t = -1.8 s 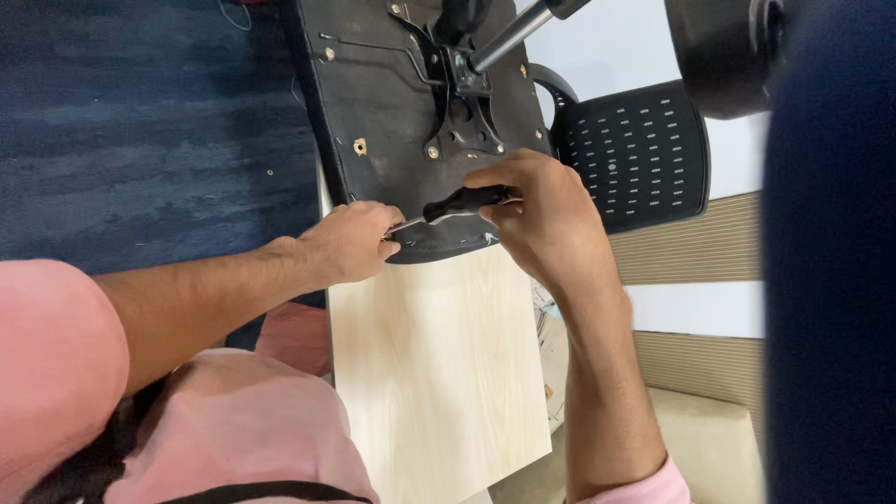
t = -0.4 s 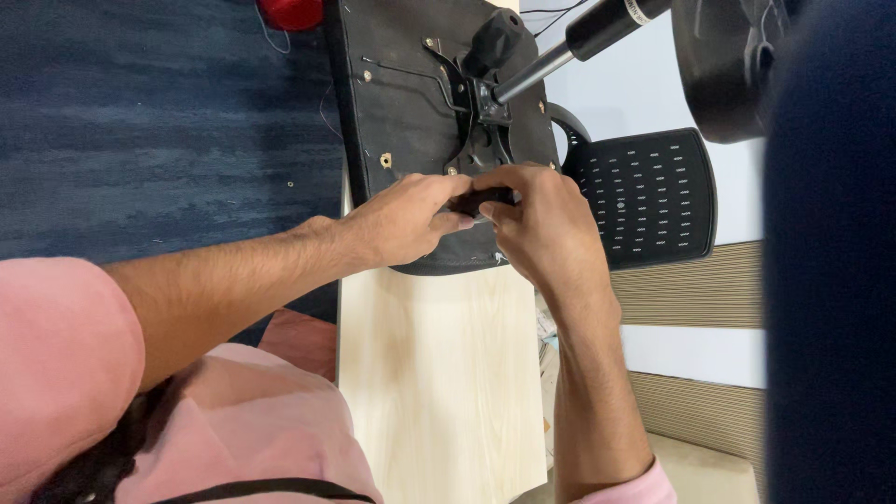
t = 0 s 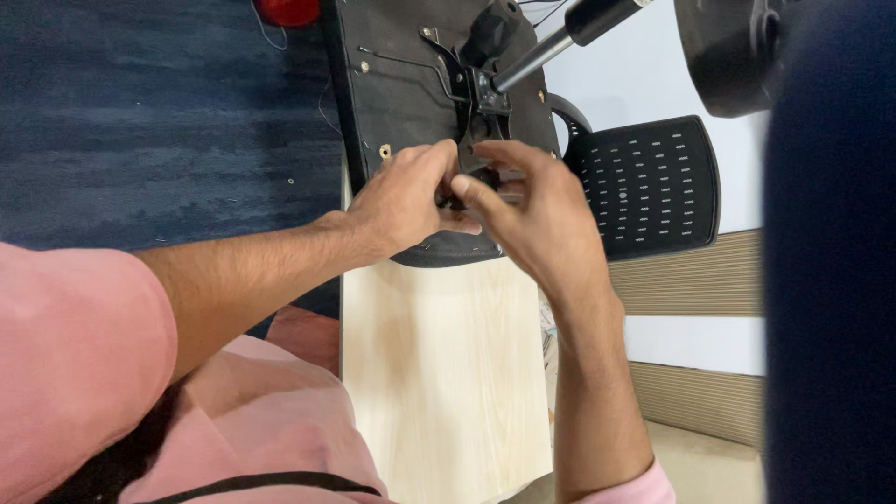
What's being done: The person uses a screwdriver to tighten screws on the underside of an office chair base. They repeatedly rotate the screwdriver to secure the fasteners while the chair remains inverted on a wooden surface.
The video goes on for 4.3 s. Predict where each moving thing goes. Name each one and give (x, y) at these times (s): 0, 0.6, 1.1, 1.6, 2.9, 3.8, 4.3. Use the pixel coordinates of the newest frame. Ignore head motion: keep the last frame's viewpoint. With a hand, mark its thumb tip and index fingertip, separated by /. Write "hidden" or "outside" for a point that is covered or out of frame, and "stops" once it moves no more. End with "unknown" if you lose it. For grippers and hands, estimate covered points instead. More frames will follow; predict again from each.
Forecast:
black-handled screwdriver: (459, 195) (463, 202) (462, 208) (467, 210) (471, 210) (463, 210) (462, 206)
left hand: (475, 226)/(448, 180) (464, 232)/(452, 189) (456, 237)/(442, 207) (466, 234)/(462, 206) (472, 230)/(472, 208) (469, 242)/(459, 213) (458, 230)/(469, 204)
right hand: (455, 172)/(481, 141) (483, 192)/(504, 188) (485, 193)/(500, 188) (495, 201)/(499, 179) (500, 219)/(484, 176) (507, 230)/(482, 188) (471, 193)/(472, 161)

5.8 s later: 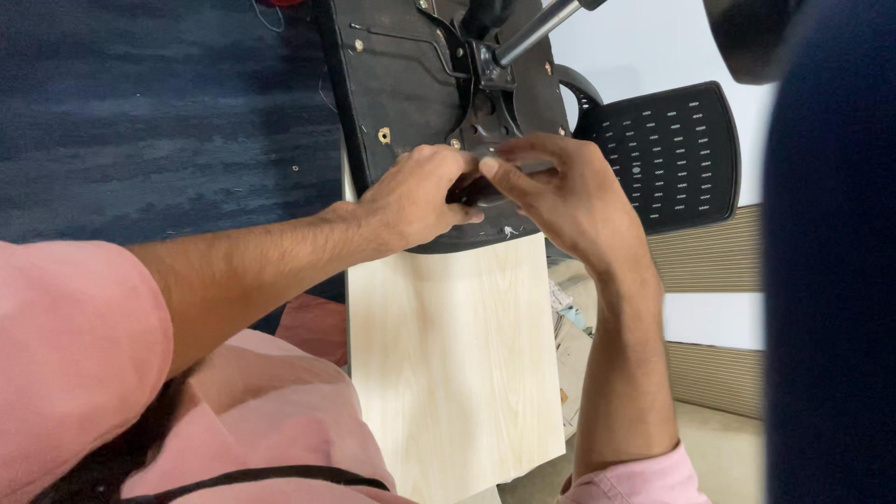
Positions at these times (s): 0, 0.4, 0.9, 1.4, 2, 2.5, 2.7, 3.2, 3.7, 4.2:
left hand: (476, 217)/(473, 188) (475, 210)/(469, 187) (473, 205)/(472, 182) (483, 215)/(487, 192) (479, 225)/(476, 207) (482, 218)/(482, 200) (488, 223)/(479, 193) (477, 210)/(472, 197) (480, 214)/(471, 197) (489, 225)/(483, 192)
right hand: (492, 172)/(507, 156) (492, 190)/(504, 170) (499, 176)/(505, 138) (498, 191)/(500, 155) (497, 208)/(496, 171) (480, 206)/(487, 158) (501, 192)/(509, 179) (497, 173)/(510, 189) (491, 172)/(507, 187) (488, 169)/(516, 232)

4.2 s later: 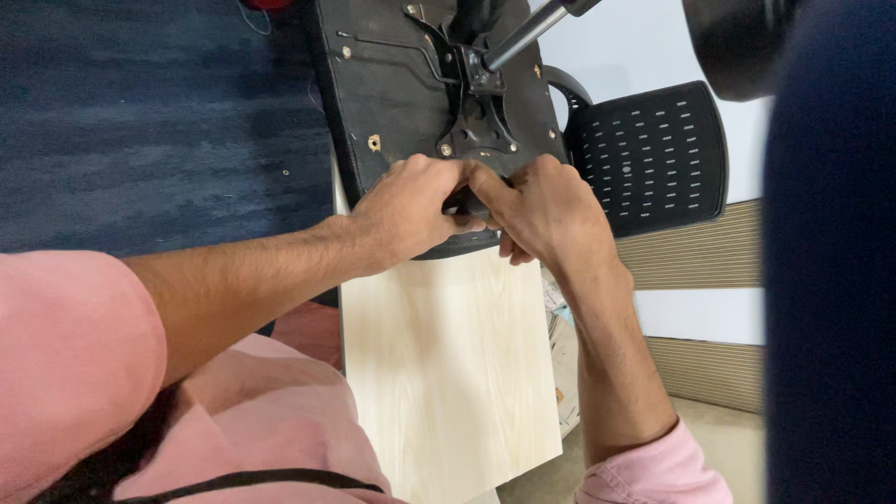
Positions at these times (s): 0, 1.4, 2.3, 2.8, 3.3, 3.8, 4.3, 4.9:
left hand: (476, 226)/(469, 193) (463, 218)/(457, 184) (463, 221)/(463, 186) (466, 217)/(473, 194) (461, 222)/(453, 191) (455, 228)/(451, 191) (467, 227)/(456, 192) (456, 223)/(453, 194)
right hand: (472, 171)/(503, 232) (487, 179)/(498, 186) (492, 183)/(501, 179) (475, 195)/(457, 156) (455, 174)/(476, 147) (484, 192)/(497, 180) (486, 213)/(456, 180) (491, 180)/(493, 157)

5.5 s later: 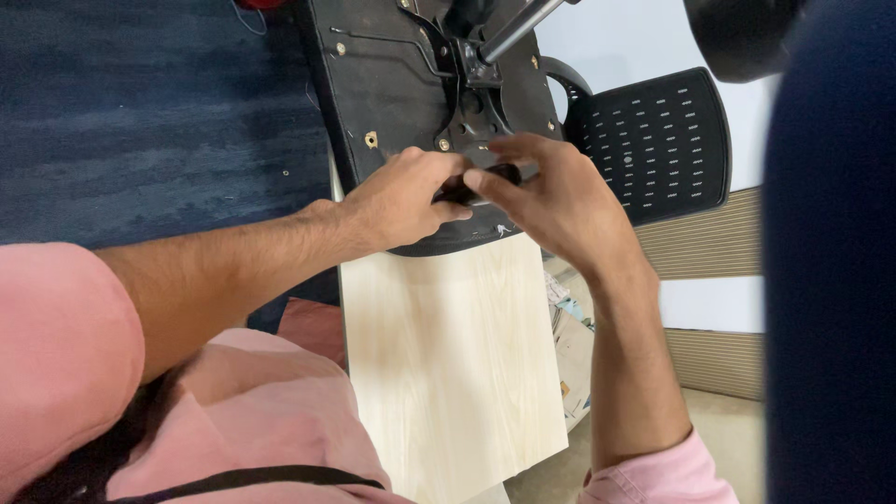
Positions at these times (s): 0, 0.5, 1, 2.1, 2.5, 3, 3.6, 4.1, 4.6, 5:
black-handled screwdriver: (463, 189) (464, 191) (463, 195) (459, 190) (461, 199) (461, 192) (457, 193) (468, 190) (454, 205) (461, 205)
left hand: (469, 213)/(471, 189) (463, 215)/(469, 191) (471, 222)/(459, 189) (466, 217)/(470, 185) (470, 219)/(462, 192) (468, 220)/(462, 197) (466, 219)/(460, 199) (460, 211)/(460, 197) (454, 225)/(452, 211) (454, 222)/(456, 204)
right hand: (472, 178)/(494, 153) (477, 190)/(470, 154) (485, 180)/(504, 172) (481, 173)/(499, 163) (485, 178)/(497, 175) (494, 191)/(503, 177) (478, 185)/(494, 186) (487, 157)/(520, 214) (468, 203)/(511, 218) (478, 174)/(516, 224)

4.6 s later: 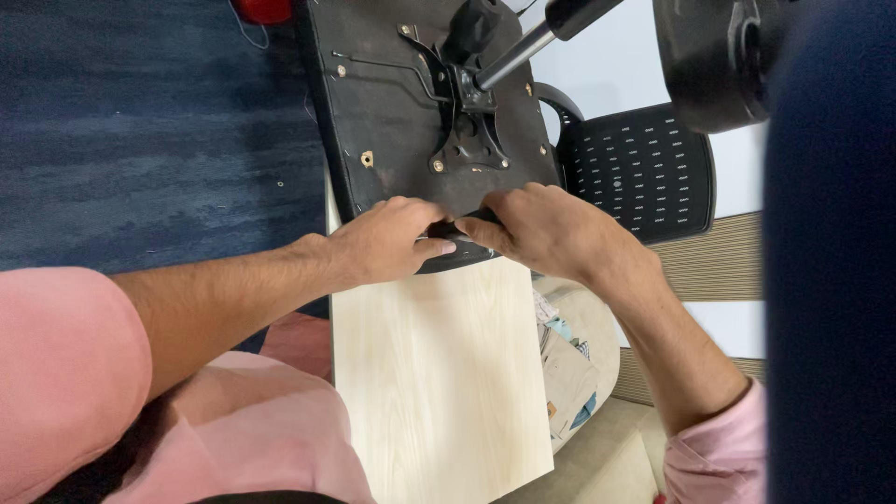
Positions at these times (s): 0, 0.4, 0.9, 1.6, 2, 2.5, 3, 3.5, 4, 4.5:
left hand: (451, 248)/(449, 233) (451, 245)/(453, 227) (439, 234)/(432, 235) (417, 264)/(405, 257) (436, 257)/(423, 233) (453, 245)/(463, 228) (456, 246)/(444, 224) (453, 244)/(449, 233) (454, 253)/(450, 235) (444, 242)/(447, 227)
right hand: (465, 228)/(507, 242) (475, 200)/(512, 248) (457, 224)/(491, 236) (472, 236)/(472, 217) (474, 237)/(456, 212) (460, 222)/(486, 235) (450, 221)/(480, 236) (451, 238)/(457, 205) (467, 199)/(486, 226) (460, 237)/(466, 222)

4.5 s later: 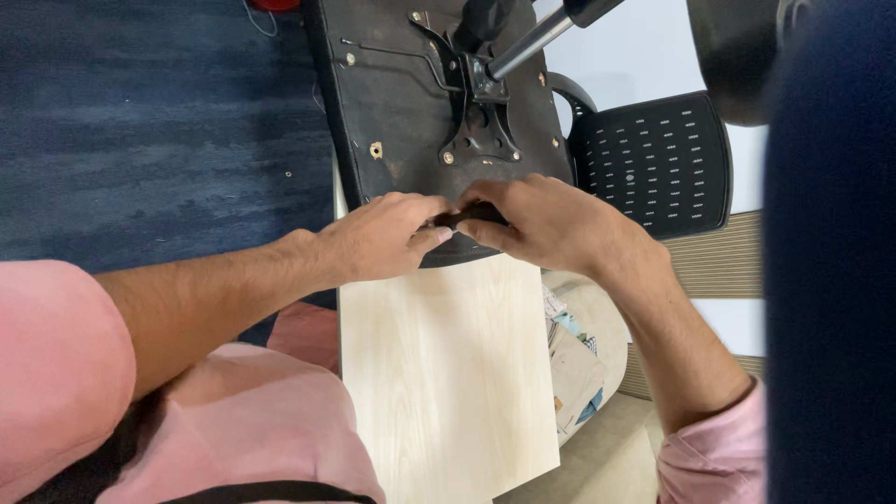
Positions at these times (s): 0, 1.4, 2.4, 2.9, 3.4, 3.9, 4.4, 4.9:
black-handled screwdriver: (452, 218) (448, 208) (458, 202) (462, 205) (455, 205) (444, 183) (462, 183) (456, 194)
left hand: (448, 235)/(451, 219) (461, 233)/(450, 214) (463, 227)/(450, 215) (455, 228)/(453, 218) (467, 224)/(458, 207) (463, 207)/(446, 193) (447, 211)/(456, 191) (452, 217)/(462, 193)
right hand: (463, 230)/(470, 215) (475, 214)/(488, 197) (448, 208)/(453, 171) (472, 184)/(515, 227) (474, 189)/(499, 207) (444, 153)/(478, 147) (483, 166)/(493, 139) (472, 180)/(495, 157)

